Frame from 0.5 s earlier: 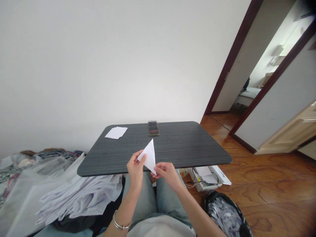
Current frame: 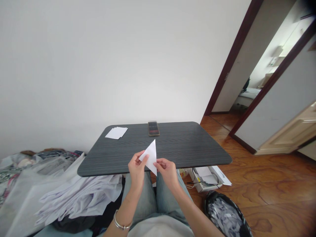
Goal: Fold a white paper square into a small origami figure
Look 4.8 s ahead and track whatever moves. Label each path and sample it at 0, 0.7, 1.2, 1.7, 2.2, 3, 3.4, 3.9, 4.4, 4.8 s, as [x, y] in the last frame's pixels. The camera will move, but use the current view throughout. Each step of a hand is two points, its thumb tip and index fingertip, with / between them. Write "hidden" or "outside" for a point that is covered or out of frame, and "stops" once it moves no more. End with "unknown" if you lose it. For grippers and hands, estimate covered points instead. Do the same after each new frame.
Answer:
white origami paper: [150, 156] [147, 166] [145, 164] [148, 163] [148, 163] [149, 167] [150, 168] [154, 167] [155, 166] [156, 173]
left hand: [148, 156]/[145, 152] [147, 156]/[143, 146] [138, 151]/[138, 153] [137, 152]/[138, 156] [137, 151]/[136, 157] [144, 153]/[142, 156] [147, 158]/[143, 157] [148, 161]/[148, 160] [147, 160]/[148, 162] [154, 167]/[155, 168]
right hand: [154, 162]/[153, 163] [153, 171]/[152, 168] [159, 165]/[158, 166] [163, 159]/[165, 166] [163, 159]/[164, 165] [157, 164]/[158, 166] [158, 163]/[161, 166] [162, 160]/[162, 161] [163, 157]/[163, 160] [158, 162]/[159, 164]

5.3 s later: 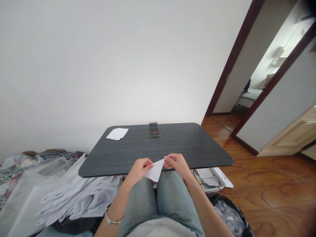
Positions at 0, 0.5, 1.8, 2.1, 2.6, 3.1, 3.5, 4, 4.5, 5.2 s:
white origami paper: [156, 170] [156, 174] [161, 166] [161, 163] [156, 172] [154, 175] [159, 170] [164, 163] [158, 171] [162, 168]
left hand: [154, 165]/[154, 168] [158, 164]/[158, 168] [147, 165]/[147, 170] [141, 159]/[143, 163] [157, 160]/[158, 164] [161, 160]/[159, 164] [153, 165]/[152, 169] [142, 162]/[143, 164] [161, 160]/[161, 163] [150, 167]/[149, 170]
right hand: [164, 157]/[164, 162] [161, 159]/[161, 163] [170, 152]/[171, 157] [173, 151]/[174, 156] [162, 157]/[164, 161] [161, 158]/[162, 163] [167, 154]/[169, 159] [174, 151]/[176, 156] [163, 157]/[166, 161] [172, 152]/[174, 158]

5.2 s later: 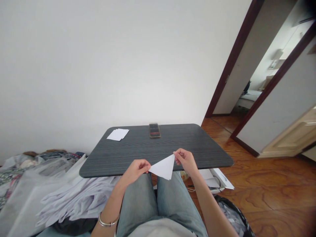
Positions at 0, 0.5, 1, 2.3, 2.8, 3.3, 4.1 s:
left hand: [152, 167]/[151, 171] [148, 167]/[147, 170] [149, 160]/[150, 160] [149, 163]/[148, 169] [160, 165]/[158, 168] [162, 168]/[159, 174] [154, 171]/[155, 179]
right hand: [174, 152]/[176, 158] [175, 151]/[177, 157] [172, 153]/[174, 158] [173, 152]/[174, 158] [163, 159]/[164, 161] [166, 153]/[168, 158] [175, 148]/[177, 154]

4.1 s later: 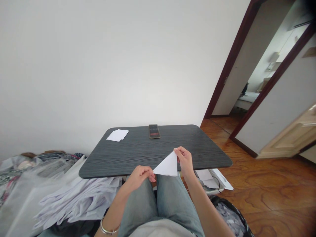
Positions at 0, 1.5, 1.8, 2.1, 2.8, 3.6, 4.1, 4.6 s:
white origami paper: [168, 167] [159, 161] [157, 157] [155, 157] [150, 162] [156, 165] stops
left hand: [154, 171]/[155, 179] [151, 165]/[155, 156] [151, 161]/[155, 160] [152, 161]/[154, 163] [146, 158]/[148, 159] [147, 173]/[146, 165] [148, 174]/[148, 168] [147, 167]/[148, 168]
right hand: [174, 148]/[176, 155] [163, 162]/[161, 162] [162, 161]/[162, 164] [164, 160]/[164, 164] [166, 162]/[162, 154] [164, 169]/[163, 167] [165, 169]/[164, 168] [162, 172]/[162, 166]

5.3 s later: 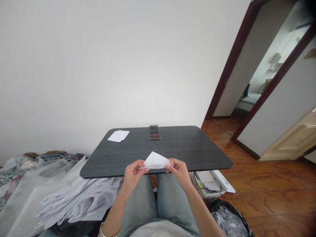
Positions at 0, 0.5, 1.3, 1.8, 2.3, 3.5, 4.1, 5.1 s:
white origami paper: [156, 161] [157, 164] [154, 170] [155, 169] [156, 165] [156, 170] stops
left hand: [148, 169]/[145, 171] [154, 171]/[148, 171] [154, 168]/[154, 169] [155, 167]/[150, 172] [153, 163]/[149, 169] [154, 166]/[151, 169] [155, 165]/[151, 170] [152, 166]/[148, 171]
right hand: [166, 165]/[169, 170] [165, 164]/[168, 168] [161, 169]/[164, 172] [163, 166]/[165, 169] [158, 168]/[157, 160] [166, 161]/[168, 163] [166, 161]/[166, 161] [168, 160]/[167, 162]

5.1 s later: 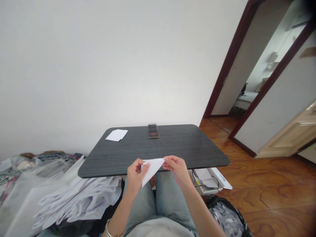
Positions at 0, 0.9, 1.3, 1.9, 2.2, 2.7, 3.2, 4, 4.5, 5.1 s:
left hand: [149, 164]/[145, 169] [150, 164]/[149, 161] stops

